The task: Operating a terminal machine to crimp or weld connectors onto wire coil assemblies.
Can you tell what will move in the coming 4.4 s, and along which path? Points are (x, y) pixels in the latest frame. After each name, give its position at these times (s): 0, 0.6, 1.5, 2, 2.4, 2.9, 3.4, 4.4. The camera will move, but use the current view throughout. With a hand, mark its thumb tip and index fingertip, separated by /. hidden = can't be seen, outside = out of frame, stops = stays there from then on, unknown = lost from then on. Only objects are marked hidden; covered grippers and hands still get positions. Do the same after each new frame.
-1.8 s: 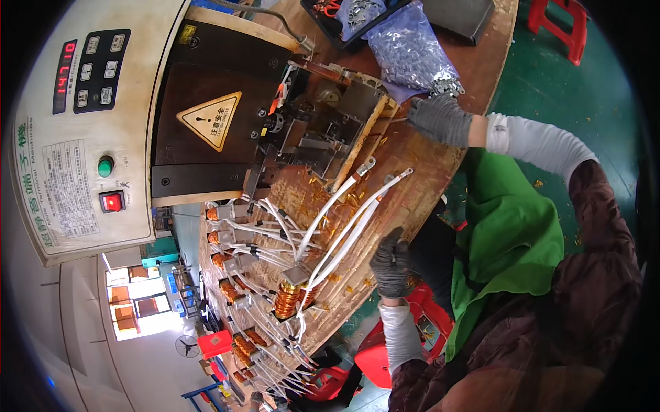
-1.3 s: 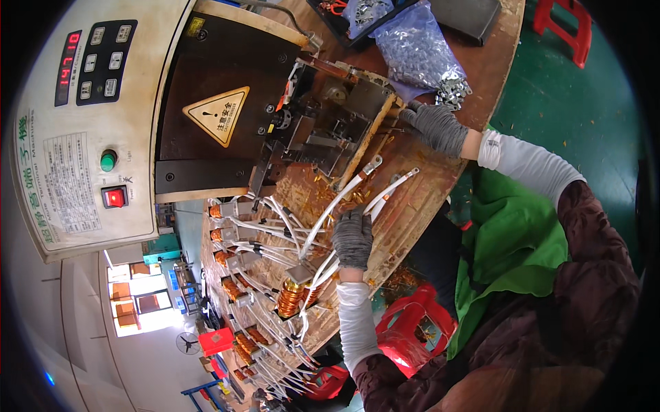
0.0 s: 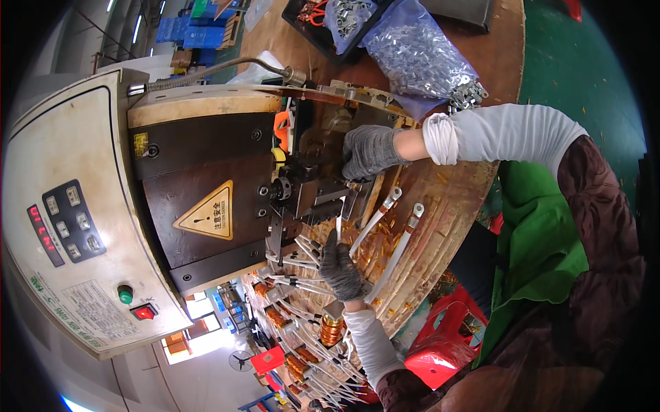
copper coil assembly with white leads: (331, 329) (333, 328) (331, 329) (332, 336) (332, 333) (331, 334) (329, 336) (337, 312)
silver ring terminal: (355, 186) (349, 190) (358, 186) (391, 208) (396, 207) (399, 209) hidden hidden
left hand: (338, 247)/(332, 232) (342, 246)/(335, 231) (354, 250)/(347, 235) (385, 218)/(387, 206) (390, 221)/(391, 206) (393, 221)/(394, 208) (312, 331)/(306, 318) (326, 321)/(331, 304)
right hand: (352, 173)/(361, 174) (348, 172)/(361, 178) (361, 178)/(372, 180) (393, 198)/(397, 189) (400, 197)/(404, 197) (404, 201)/(406, 200) (414, 178)/(405, 161) (367, 265)/(353, 248)

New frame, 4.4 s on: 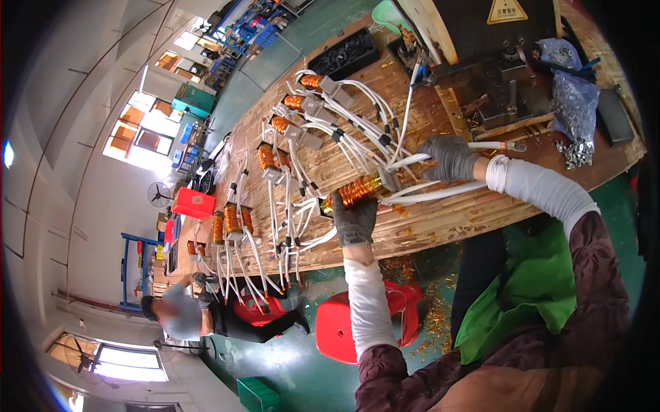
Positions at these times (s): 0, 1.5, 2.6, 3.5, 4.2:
copper coil assembly with white leads: (358, 192) (404, 281) (439, 306) (447, 231) (452, 226)
left hand: (333, 192)/(349, 183) (383, 270)/(395, 253) (412, 299)/(427, 286) (457, 230)/(456, 229) (447, 217)/(446, 220)
right hand: (428, 176)/(425, 154) (497, 250)/(490, 243) (548, 252)/(536, 243) (332, 290)/(333, 286) (269, 253)/(267, 252)

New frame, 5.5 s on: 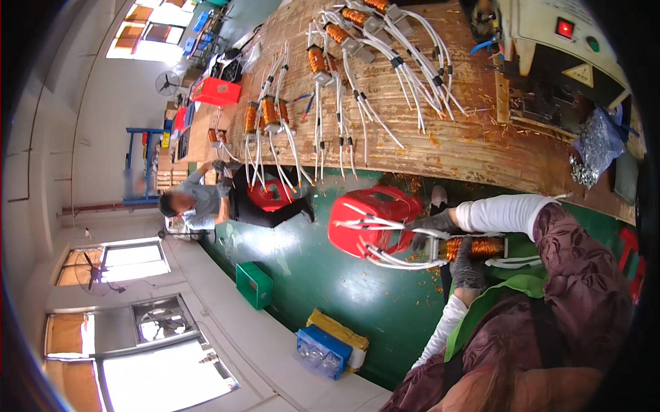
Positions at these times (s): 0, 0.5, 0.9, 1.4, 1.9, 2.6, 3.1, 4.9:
copper coil assembly with white leads: (474, 248) (316, 261) (289, 235) (405, 172) (425, 158) (431, 191) (427, 193) (424, 193)
copper coil assembly with white leads: (318, 60) (318, 60) (318, 60) (318, 60) (318, 60) (317, 60) (320, 61) (315, 44)
left hand: (466, 240)/(466, 236) (329, 268)/(309, 247) (301, 259)/(309, 220) (386, 191)/(407, 171) (426, 162)/(431, 150) (327, 79)/(308, 85) (332, 77)/(318, 77) (378, 197)/(378, 195)
right hand: (405, 227)/(411, 246) (244, 250)/(244, 232) (315, 257)/(298, 213) (438, 192)/(445, 158) (475, 167)/(465, 166) (475, 187)/(466, 189) (328, 98)/(321, 87) (460, 192)/(447, 192)

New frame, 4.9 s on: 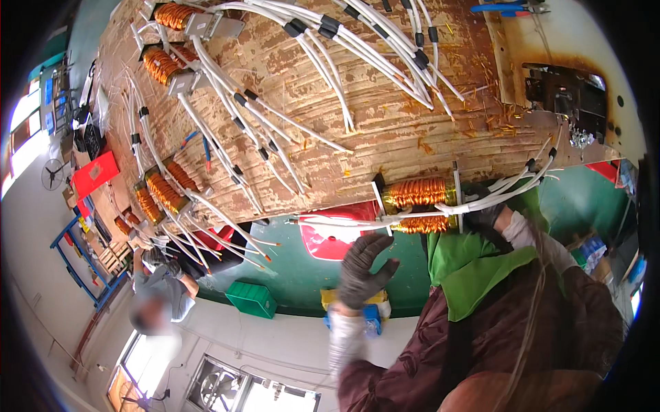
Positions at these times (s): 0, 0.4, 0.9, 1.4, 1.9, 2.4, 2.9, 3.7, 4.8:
copper coil assembly with white leads: (418, 202) (412, 195) (390, 167) (387, 169) (378, 159) (339, 150) (426, 202) (386, 161) (369, 161)
left hand: (373, 239)/(364, 226) (394, 233)/(404, 205) (392, 187)/(387, 178) (371, 205)/(352, 204) (362, 170)/(355, 149) (334, 170)/(322, 140) (337, 175)/(322, 152) (367, 154)/(356, 130) (340, 156)/(330, 117)
right hand: (462, 191)/(443, 191) (457, 180)/(448, 178) (452, 158)/(438, 162) (440, 147)/(419, 151) (435, 144)/(419, 138) (432, 168)/(414, 173) (523, 182)/(513, 175) (483, 158)/(485, 144) (473, 156)/(480, 143)

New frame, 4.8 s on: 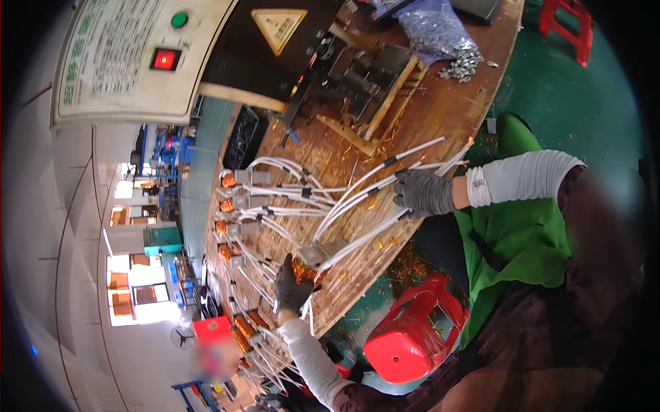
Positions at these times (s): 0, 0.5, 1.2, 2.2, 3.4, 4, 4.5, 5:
copper coil assembly with white leads: (306, 268) (300, 273) (308, 268) (310, 268) (310, 262) (311, 254) (320, 248) (316, 249)
left hand: (311, 276)/(288, 255) (383, 179)/(381, 163) (397, 148)/(398, 140) (411, 139)/(411, 131) (421, 130)/(423, 124) (424, 127)/(425, 123) (411, 118)/(413, 112) (413, 117)/(414, 109)
right hand: (413, 211)/(406, 197) (438, 161)/(436, 150) (430, 139)/(436, 135) (412, 138)/(416, 134) (495, 71)/(486, 68) (486, 70)/(479, 62) (436, 112)/(430, 113) (428, 111)/(425, 114)

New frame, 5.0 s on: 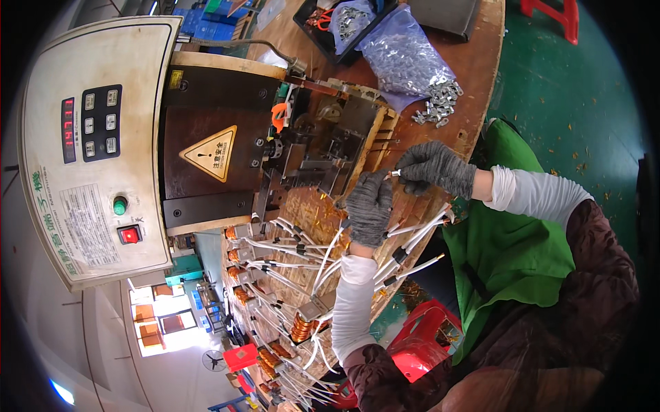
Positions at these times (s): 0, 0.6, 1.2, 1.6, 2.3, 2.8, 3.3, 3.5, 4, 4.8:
silver ring terminal: (395, 173) (397, 173) (384, 172) (360, 166) (373, 155) (382, 148) (360, 167) (362, 170) (350, 172) hidden
left hand: (386, 182)/(386, 171) (386, 184)/(386, 169) (377, 195)/(371, 175) (342, 205)/(340, 191) (308, 281)/(288, 264) (323, 321)/(304, 314) (310, 328)/(292, 317) (308, 292)/(294, 278) (334, 219)/(332, 207) (313, 218)/(314, 196)
right hand: (402, 172)/(400, 174) (400, 169)/(398, 171) (391, 169)/(390, 169) (368, 156)/(365, 159) (368, 144)/(366, 144) (383, 145)/(379, 143) (362, 163)/(360, 164) (363, 166)/(361, 167) (352, 167)/(348, 167) (336, 157)/(333, 158)

